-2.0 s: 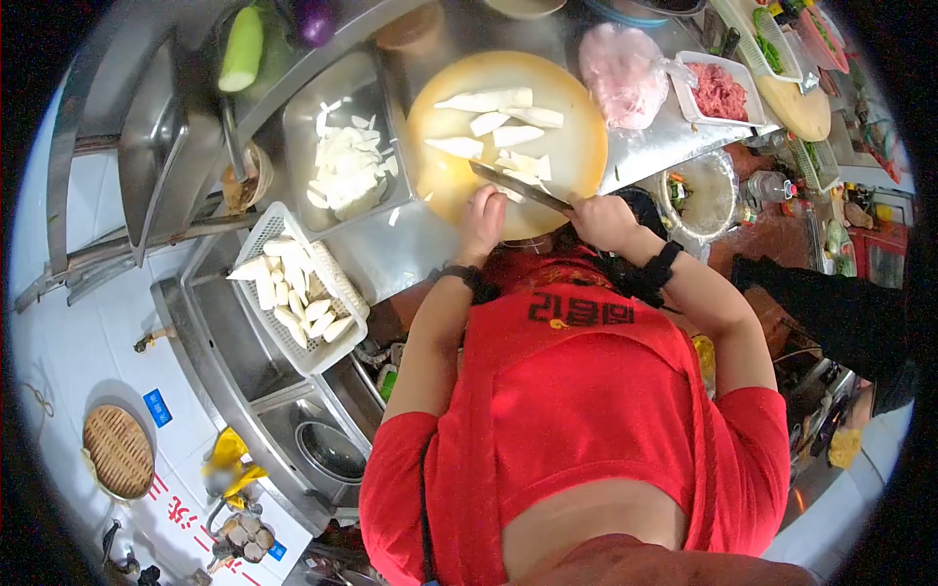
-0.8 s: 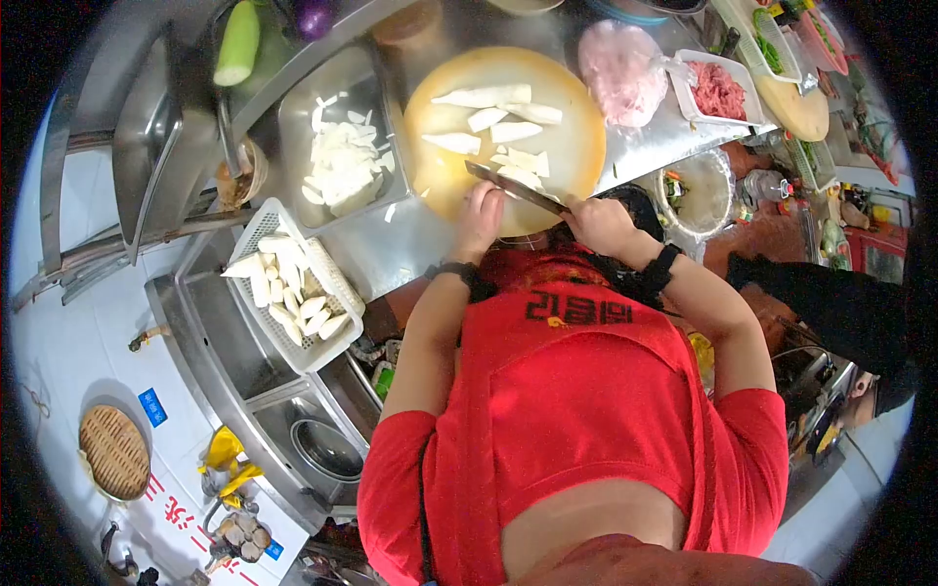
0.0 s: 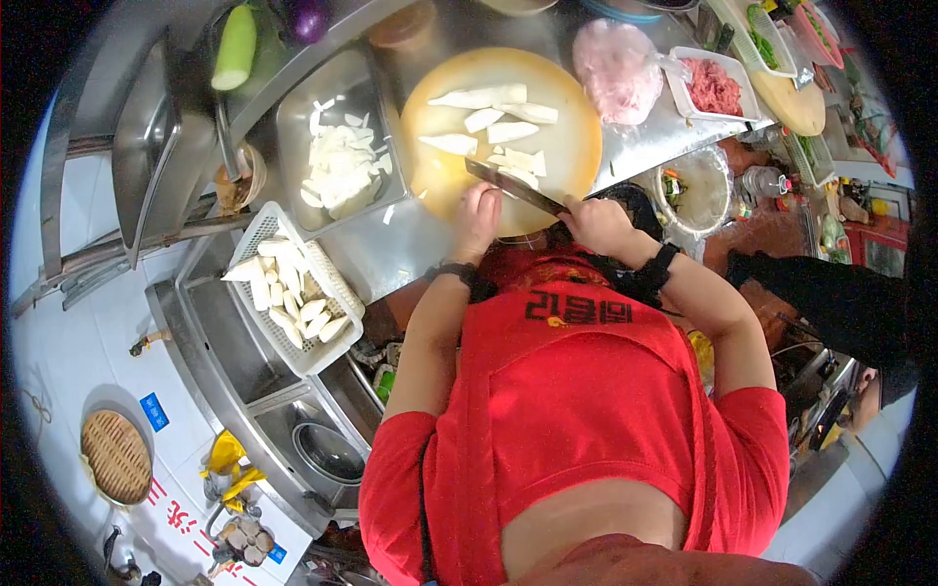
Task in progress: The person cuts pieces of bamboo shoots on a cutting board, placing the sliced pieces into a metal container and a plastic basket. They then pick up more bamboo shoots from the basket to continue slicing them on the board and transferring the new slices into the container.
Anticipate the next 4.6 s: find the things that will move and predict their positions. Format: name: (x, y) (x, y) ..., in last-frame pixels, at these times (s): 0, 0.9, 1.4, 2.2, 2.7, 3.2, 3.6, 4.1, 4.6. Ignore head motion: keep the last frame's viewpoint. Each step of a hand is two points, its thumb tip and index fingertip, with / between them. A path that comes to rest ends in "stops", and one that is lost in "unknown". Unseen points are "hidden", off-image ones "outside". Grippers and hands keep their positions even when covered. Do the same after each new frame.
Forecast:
cleaver: (517, 188) (520, 172) (565, 176) (569, 170) (448, 127) (561, 169) (576, 167) stops
bunch of bamboo shoot slices: (519, 164) (519, 164) (519, 164) (524, 165) (370, 126) (342, 158) stops
thin bamboo shoot sliver: hidden hidden hidden hidden (480, 198) (480, 198) (494, 182) (495, 188) (500, 190)
left hand: (498, 198)/(495, 193) (488, 189)/(485, 181) (549, 180)/(550, 168) (538, 174)/(519, 150) (377, 132)/(353, 119) (482, 203)/(488, 176) (495, 197)/(488, 174) (499, 195)/(492, 179) (497, 192)/(493, 184)
right hand: (563, 219)/(574, 211) (570, 200)/(575, 186) (600, 200)/(597, 181) (614, 193)/(604, 174) (530, 137)/(507, 122) (629, 201)/(626, 183) (624, 213)/(631, 209) stops

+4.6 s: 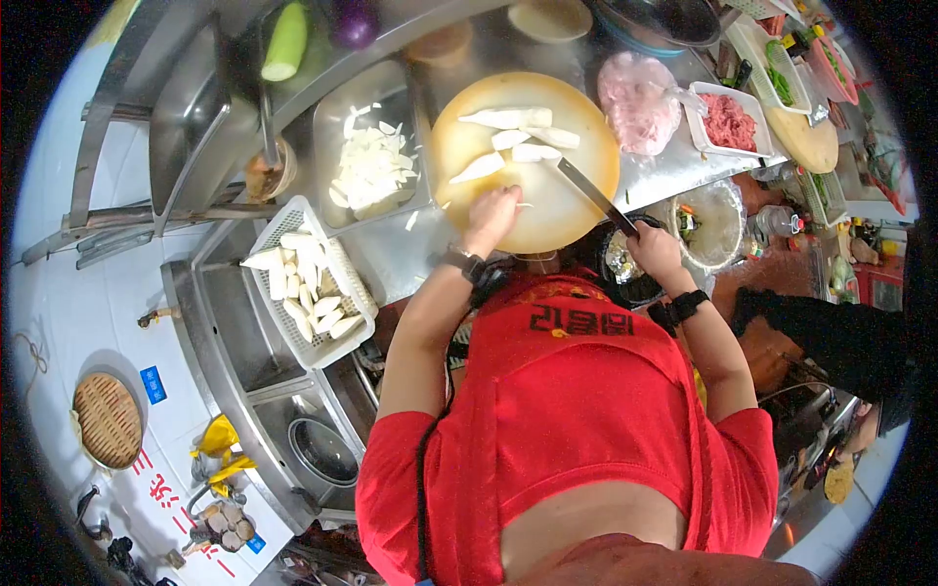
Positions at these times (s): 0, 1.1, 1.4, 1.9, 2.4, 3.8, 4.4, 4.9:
cleaver: (592, 190) (591, 190) (592, 191) (592, 190) (594, 188) (559, 206) (547, 204) (545, 212)
tapered bamboo shoot piece: (535, 152) (535, 152) (535, 152) (535, 152) (537, 153) (527, 206) (525, 208) (513, 212)
left hand: (517, 210)/(514, 202) (514, 213)/(513, 207) (438, 156)/(435, 150) (511, 215)/(512, 210) (517, 162)/(518, 149) (524, 220)/(527, 212) stops
right hand: (630, 237)/(639, 235) (631, 237)/(637, 232) (631, 236)/(638, 235) (630, 236)/(638, 236) (630, 237)/(636, 235) (608, 239)/(612, 231) (592, 235)/(600, 227) (592, 249)/(595, 241)

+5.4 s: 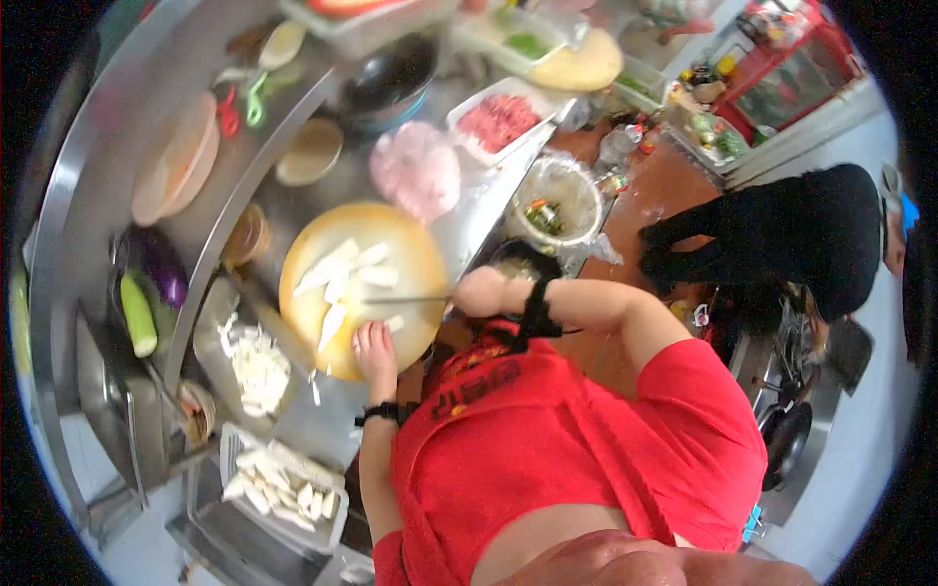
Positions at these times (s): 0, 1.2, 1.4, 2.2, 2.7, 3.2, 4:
cleaver: (406, 300) (390, 314) (387, 316) (382, 317) (383, 318) (397, 301) (394, 310)
right hand: (458, 313)/(463, 300) (435, 315)/(442, 303) (430, 317)/(438, 304) (426, 318)/(433, 306) (428, 320)/(434, 307) (440, 303)/(447, 292) (440, 309)/(446, 296)

